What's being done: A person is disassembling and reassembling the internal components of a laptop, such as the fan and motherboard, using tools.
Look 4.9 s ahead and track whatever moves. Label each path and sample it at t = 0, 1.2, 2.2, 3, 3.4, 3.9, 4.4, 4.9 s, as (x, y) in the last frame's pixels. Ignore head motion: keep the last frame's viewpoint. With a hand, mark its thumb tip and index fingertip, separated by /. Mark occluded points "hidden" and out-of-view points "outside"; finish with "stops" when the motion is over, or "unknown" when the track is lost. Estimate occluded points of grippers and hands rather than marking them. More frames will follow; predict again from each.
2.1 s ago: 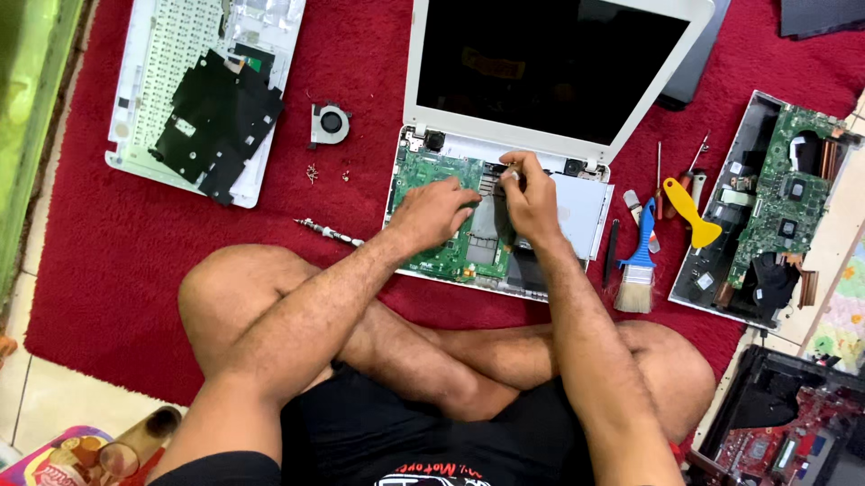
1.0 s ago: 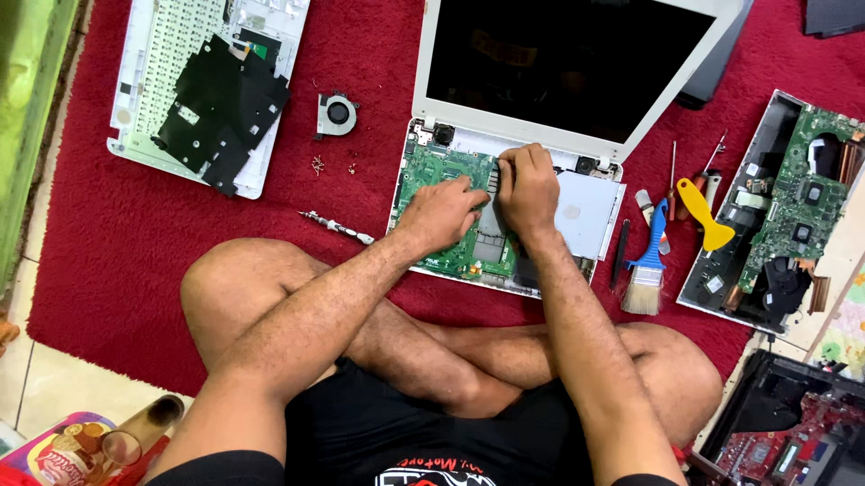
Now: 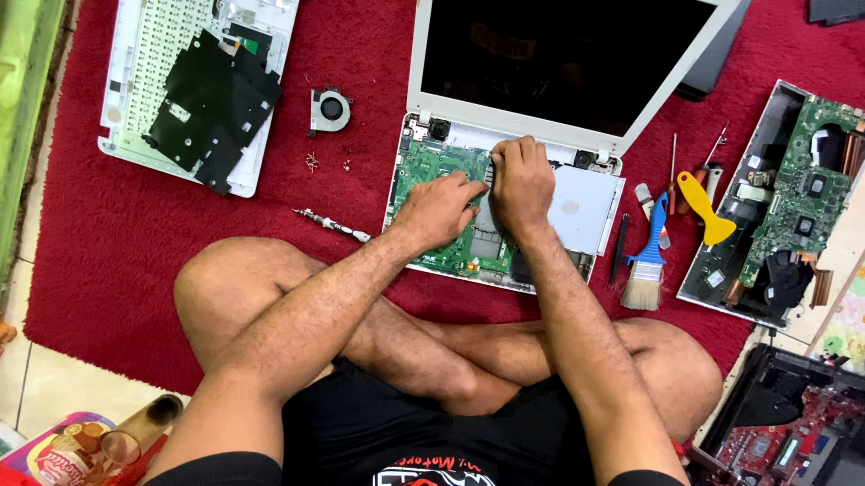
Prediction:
left hand: (477, 210)/(479, 195) (474, 209)/(484, 184) (475, 203)/(485, 180) (474, 203)/(483, 180) (475, 203)/(485, 180) (475, 203)/(485, 180) stops
right hand: (494, 153)/(499, 155) (510, 184)/(513, 156) (497, 191)/(505, 167) (496, 189)/(501, 167) (496, 189)/(500, 167) (495, 187)/(497, 167) (521, 190)/(533, 160) (535, 256)/(553, 227)

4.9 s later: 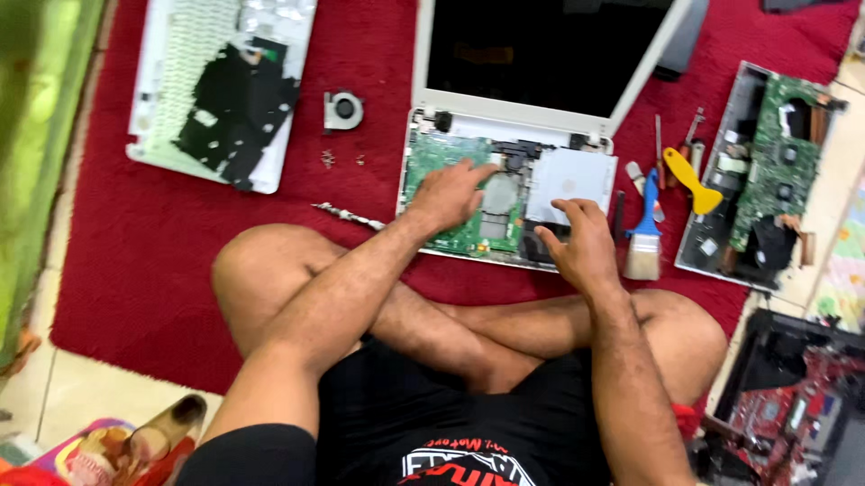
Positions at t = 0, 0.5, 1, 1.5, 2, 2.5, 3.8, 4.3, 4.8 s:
small silver and black cooling fan: (343, 109) (346, 110) (358, 92) (508, 194) stops
flat silver optical drive: (570, 185) (570, 185) (570, 185) (570, 185) (570, 185) (570, 185) (568, 191) (587, 192) (587, 192)
left hand: (477, 192)/(492, 168) (366, 121)/(321, 91) (386, 112)/(344, 89) (499, 200)/(496, 179) (488, 206)/(494, 194) (489, 206)/(496, 194) (489, 210)/(508, 176) stops
right hand: (539, 231)/(554, 203) (538, 215)/(549, 192) (523, 207)/(532, 184) (520, 201)/(524, 177) (503, 218)/(519, 185) (509, 211)/(518, 181) (549, 211)/(605, 179) (515, 184)/(522, 180) (518, 184)/(524, 183)

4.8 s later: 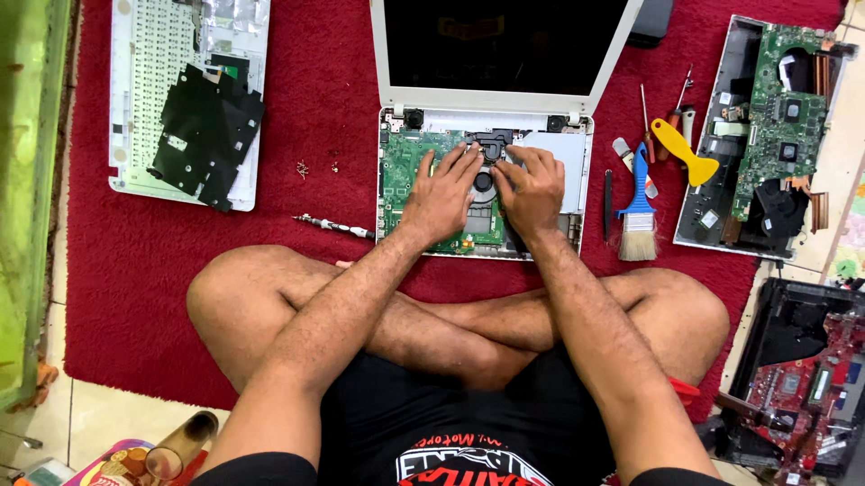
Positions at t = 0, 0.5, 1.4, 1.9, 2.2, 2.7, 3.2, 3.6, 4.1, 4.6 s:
flat silver optical drive: (565, 167) (565, 167) (565, 167) (565, 167) (541, 165) (542, 163) (549, 169) (549, 169) (557, 171) (563, 170)
left hand: (472, 200)/(482, 158) (471, 200)/(484, 158) (471, 196)/(491, 162) (471, 197)/(490, 161) (471, 196)/(490, 161) (471, 196)/(492, 160) (470, 195)/(503, 169) (457, 198)/(504, 176) (458, 195)/(502, 167) (461, 201)/(496, 160)
right hand: (493, 168)/(500, 166) (495, 165)/(500, 161) (503, 161)/(498, 157) (505, 161)/(505, 155) (521, 156)/(535, 130) (504, 169)/(528, 133) (508, 176)/(536, 135) (497, 186)/(534, 135) (510, 161)/(533, 134) (506, 145)/(528, 136)

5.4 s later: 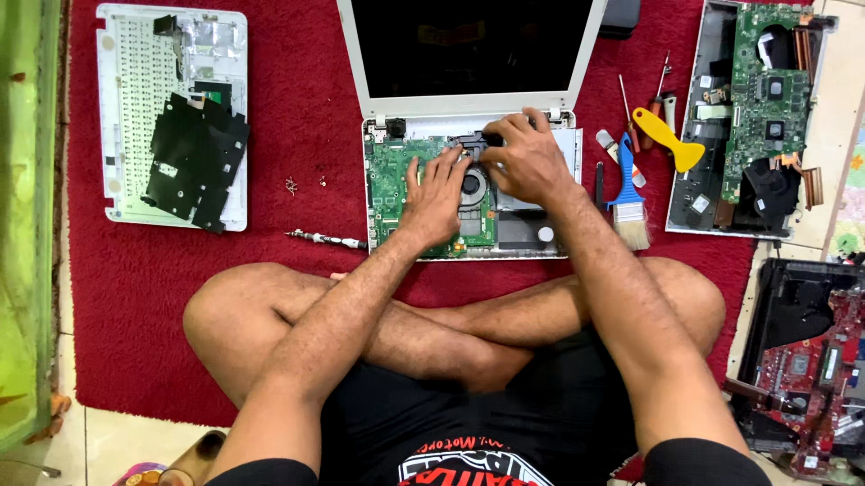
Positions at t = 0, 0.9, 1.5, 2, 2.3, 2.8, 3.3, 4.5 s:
flat silver optical drive: (564, 157) (564, 157) (564, 157) (564, 157) (564, 157) (564, 157) (564, 157) (529, 170)
right hand: (485, 158)/(486, 160) (498, 154)/(497, 155) (487, 164)/(493, 155) (486, 163)/(492, 154) (484, 166)/(492, 153) (484, 167)/(492, 156) (478, 156)/(491, 160) (513, 184)/(569, 131)

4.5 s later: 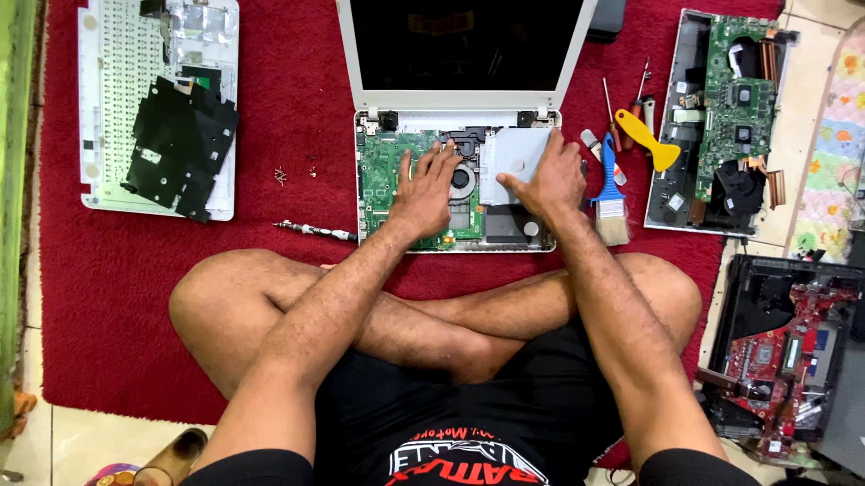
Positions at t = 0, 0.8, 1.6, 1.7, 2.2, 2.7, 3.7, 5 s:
silver and black precision screwdriver: (316, 231) (316, 231) (368, 199) (426, 226) (475, 189) (473, 179) (517, 168) (497, 168)
left hand: (447, 196)/(460, 157) (400, 162)/(405, 150) (355, 219)/(359, 198) (401, 235)/(414, 212) (321, 154)/(322, 149) (317, 158)/(317, 155) (405, 179)/(398, 170) (440, 173)/(439, 178)
right hand: (504, 179)/(557, 129) (469, 222)/(481, 180) (418, 246)/(420, 207) (414, 238)/(417, 202) (475, 184)/(472, 179) (470, 177)/(470, 170) (520, 160)/(561, 127) (500, 166)/(539, 142)

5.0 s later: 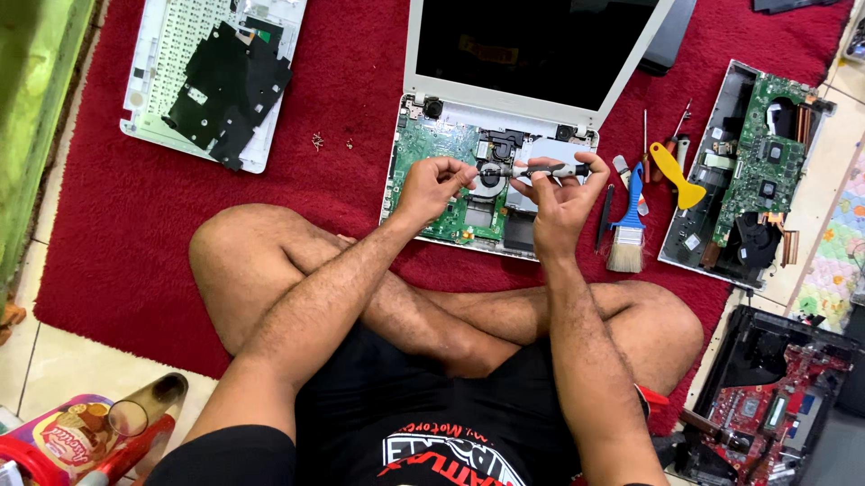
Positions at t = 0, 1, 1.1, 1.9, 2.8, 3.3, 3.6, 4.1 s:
silver and black precision screwdriver: (538, 170) (479, 187) (478, 187) (467, 196) stops
left hand: (477, 168)/(473, 174) (447, 185)/(468, 181) (447, 185)/(468, 181) (423, 149)/(444, 139) (351, 134)/(339, 123) (339, 115)/(340, 115) (365, 109)/(363, 119) (437, 167)/(431, 175)
right hand: (537, 171)/(581, 156) (477, 197)/(483, 175) (477, 198)/(479, 178) (463, 197)/(470, 188) (454, 195)/(456, 172) (459, 191)/(462, 168) (463, 193)/(458, 165) (468, 197)/(462, 175)

